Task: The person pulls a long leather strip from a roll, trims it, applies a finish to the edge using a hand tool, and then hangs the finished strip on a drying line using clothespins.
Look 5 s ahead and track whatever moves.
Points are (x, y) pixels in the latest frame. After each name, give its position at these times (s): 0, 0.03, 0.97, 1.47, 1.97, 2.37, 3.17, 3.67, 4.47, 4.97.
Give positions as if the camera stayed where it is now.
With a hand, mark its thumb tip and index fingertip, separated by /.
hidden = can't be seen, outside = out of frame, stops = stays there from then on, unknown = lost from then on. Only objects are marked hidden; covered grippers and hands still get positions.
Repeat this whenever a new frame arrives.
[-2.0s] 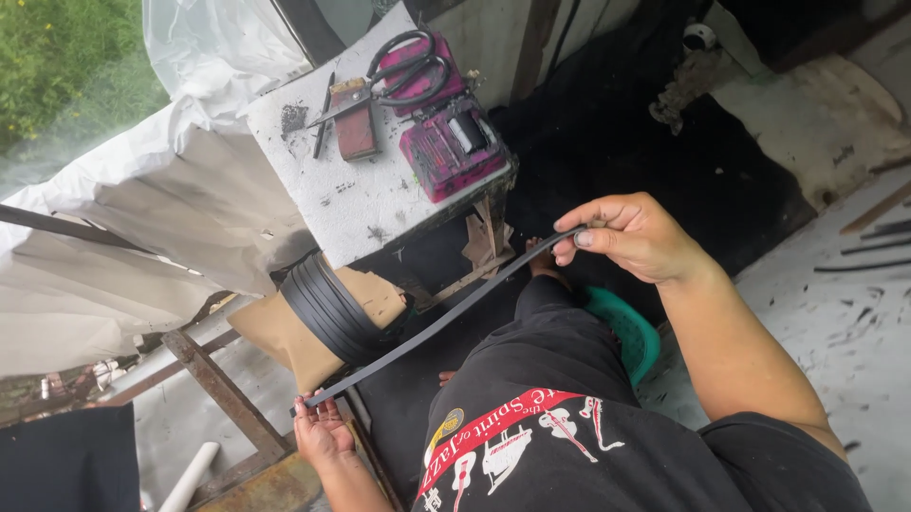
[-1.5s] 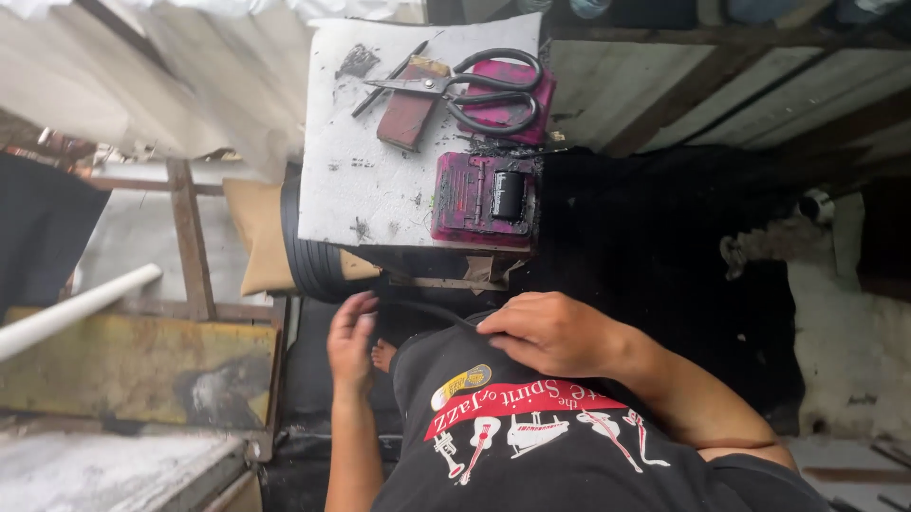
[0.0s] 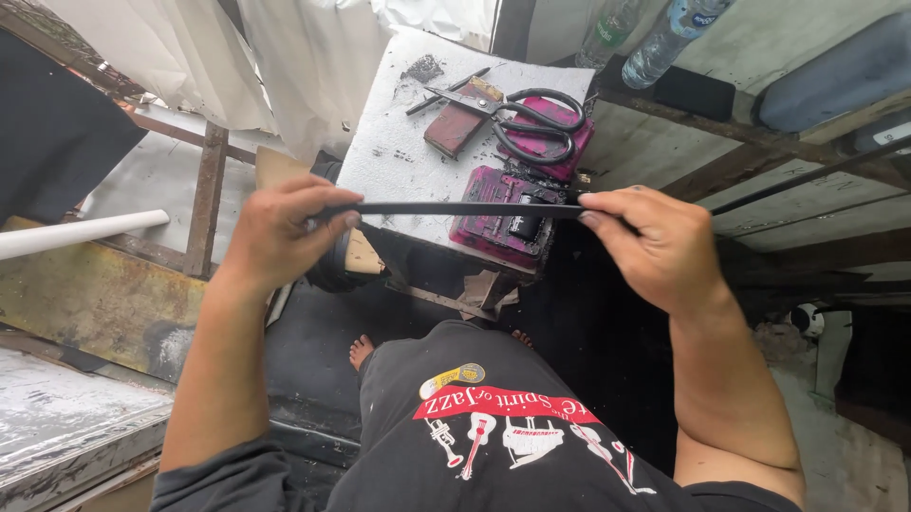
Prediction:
long black leather strip: (448, 209) (442, 205) (422, 184) (486, 200) (402, 257) (183, 286) (297, 262) (256, 244) (369, 263) (392, 241)
left hand: (355, 216)/(358, 202) (351, 209)/(355, 196) (338, 207)/(339, 180) (335, 215)/(335, 190) (243, 177)/(237, 177) (37, 169)/(27, 156) (227, 238)/(219, 218) (273, 263)/(202, 211) (359, 264)/(315, 215) (394, 260)/(349, 196)
right hand: (584, 216)/(586, 202) (577, 216)/(577, 203) (735, 165)/(754, 143) unknown

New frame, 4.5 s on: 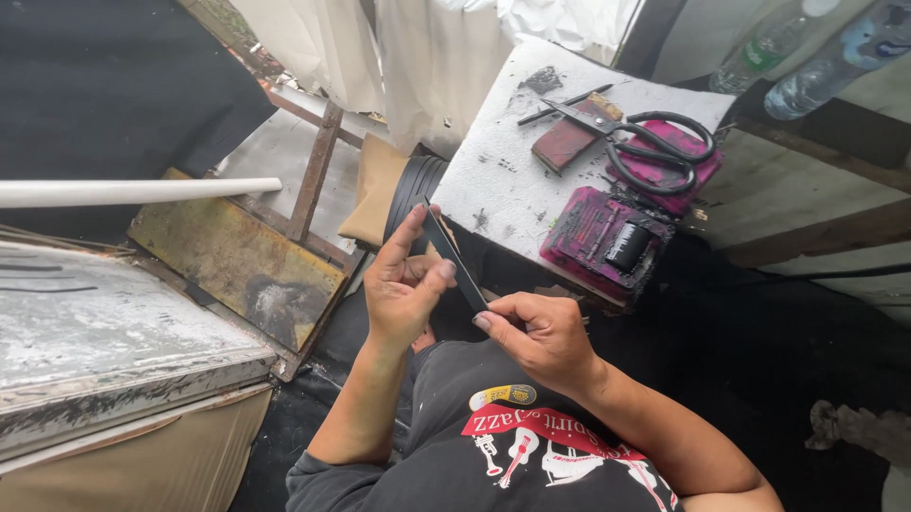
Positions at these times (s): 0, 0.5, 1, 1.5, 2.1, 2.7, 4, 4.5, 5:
long black leather strip: (455, 263) (481, 246) (508, 262) (514, 268) (554, 279) (547, 272) stops
black-handled scissors: (626, 139) (626, 139) (624, 136) (686, 234) (580, 355) stops
left hand: (446, 262)/(415, 210) (480, 265)/(449, 197) (501, 273)/(481, 220) (518, 294)/(492, 227) (548, 296)/(529, 225) (543, 288)/(537, 229) (542, 289)/(541, 227) (540, 288)/(533, 226) (542, 297)/(538, 236)
right hand: (488, 315)/(481, 315) (687, 175)/(691, 153) (668, 162)/(657, 146) (669, 267)/(687, 252) (562, 399)/(565, 367) (564, 395)/(564, 363) (562, 392)/(565, 363) (562, 388)/(560, 358) (564, 398)/(559, 358)

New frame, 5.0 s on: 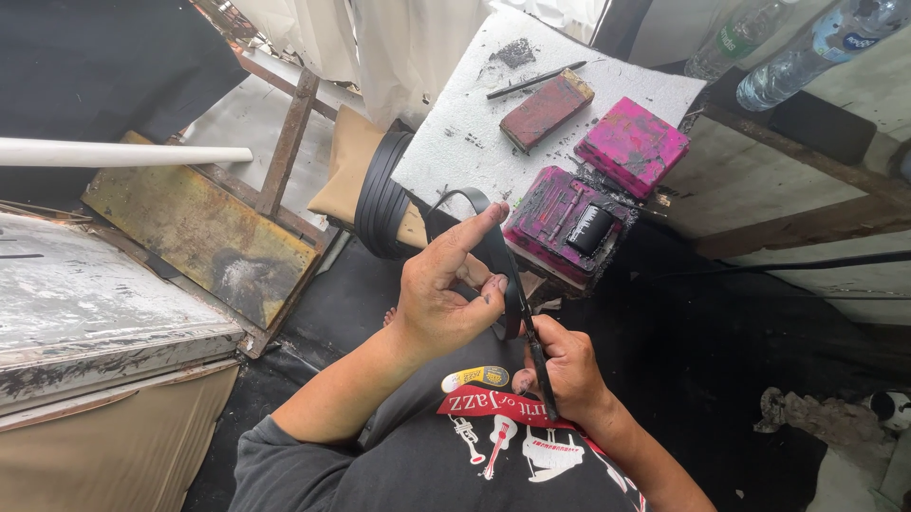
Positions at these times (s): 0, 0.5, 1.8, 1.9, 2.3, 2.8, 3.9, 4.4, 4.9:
long black leather strip: (497, 256) (496, 265) (497, 261) (497, 260) (501, 261) (488, 263) (442, 251) (441, 242) (438, 245)
black-handled scissors: (531, 331) (529, 337) (529, 337) (530, 337) (529, 336) (571, 306) (586, 362) (597, 370) (607, 371)
left hand: (496, 277)/(491, 213) (482, 256)/(485, 224) (494, 279)/(491, 220) (494, 279)/(491, 221) (500, 282)/(497, 226) (494, 288)/(479, 218) (359, 183)/(298, 119) (345, 180)/(283, 119) (349, 198)/(289, 138)
right hand: (514, 379)/(515, 340) (512, 379)/(515, 348) (507, 376)/(506, 335) (512, 378)/(505, 335) (507, 371)/(504, 332) (508, 342)/(526, 302) (563, 377)/(569, 357) (587, 381)/(600, 371) (593, 382)/(611, 368)

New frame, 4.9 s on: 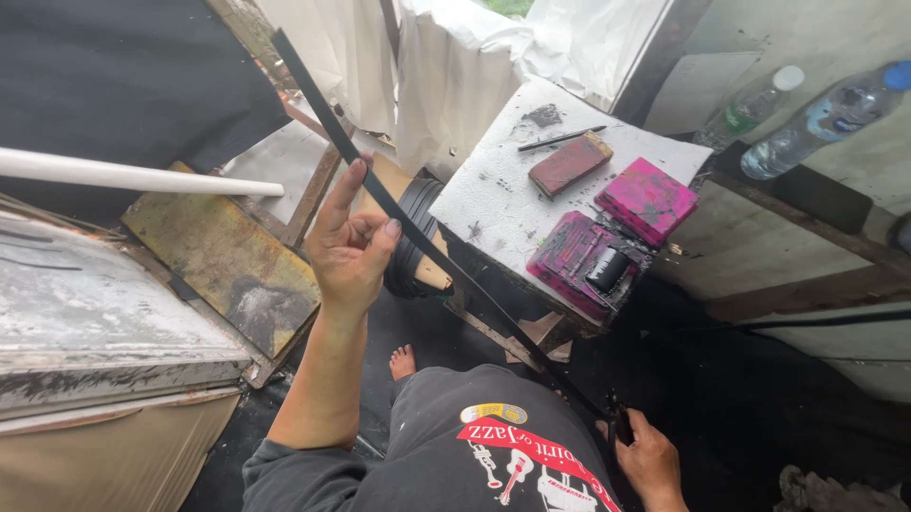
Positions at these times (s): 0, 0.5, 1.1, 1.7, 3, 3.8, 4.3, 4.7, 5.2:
long black leather strip: (463, 277) (409, 260) (431, 270) (380, 267) (547, 385) (522, 339) (544, 332) (458, 232) (478, 180)
black-handled scissors: (618, 420) (754, 310) (617, 176) stops
left hand: (396, 223)/(355, 168) (411, 270)/(397, 231) (433, 307)/(429, 266) (268, 186)/(224, 149) (502, 398)/(512, 404) (485, 358)/(502, 348) (506, 339)/(522, 330) (424, 227)/(433, 218) (474, 174)/(485, 157)
right hand: (603, 430)/(622, 418) (731, 329)/(764, 317) (633, 196)/(643, 176) (556, 405)/(545, 403) (600, 326)/(608, 315) (730, 411)/(742, 396) (620, 344)/(613, 316) (594, 269)/(591, 264) (601, 244)/(595, 242)

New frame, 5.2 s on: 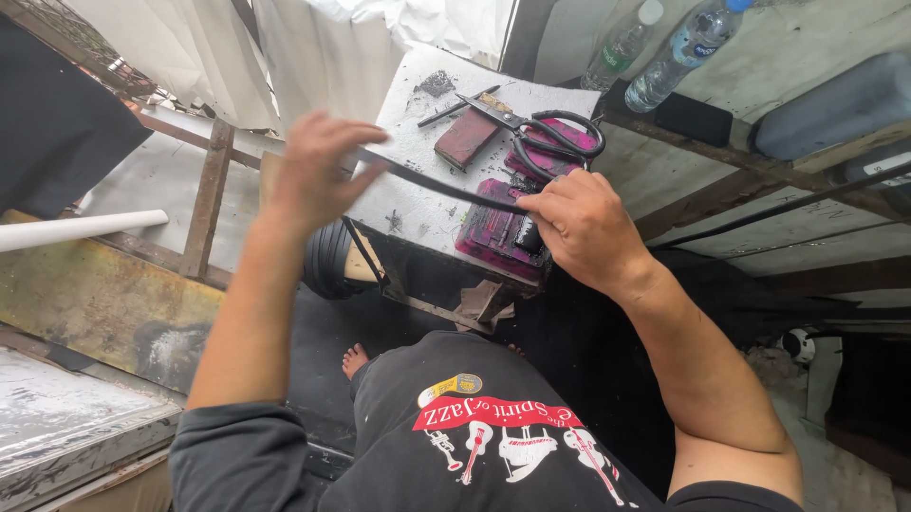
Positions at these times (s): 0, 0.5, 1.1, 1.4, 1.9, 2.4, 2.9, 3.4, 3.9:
long black leather strip: (391, 168) (381, 161) (390, 159) (398, 159) (409, 155) (408, 160) (411, 163) (426, 171) (524, 228)
left hand: (385, 162)/(392, 142) (481, 207)/(495, 207) (486, 205)/(503, 211) (506, 213)/(516, 217) (521, 214)/(527, 220) (519, 216)/(525, 222) (521, 220)/(525, 223) (523, 215)/(531, 220) (522, 212)/(529, 219)
right hand: (530, 209)/(524, 208) (526, 217)/(524, 222) (534, 221)/(529, 226) (551, 227)/(546, 231) (566, 229)/(559, 234) (574, 235)/(567, 241) (616, 246)/(610, 254) (674, 269)/(662, 274) (720, 297)/(712, 305)

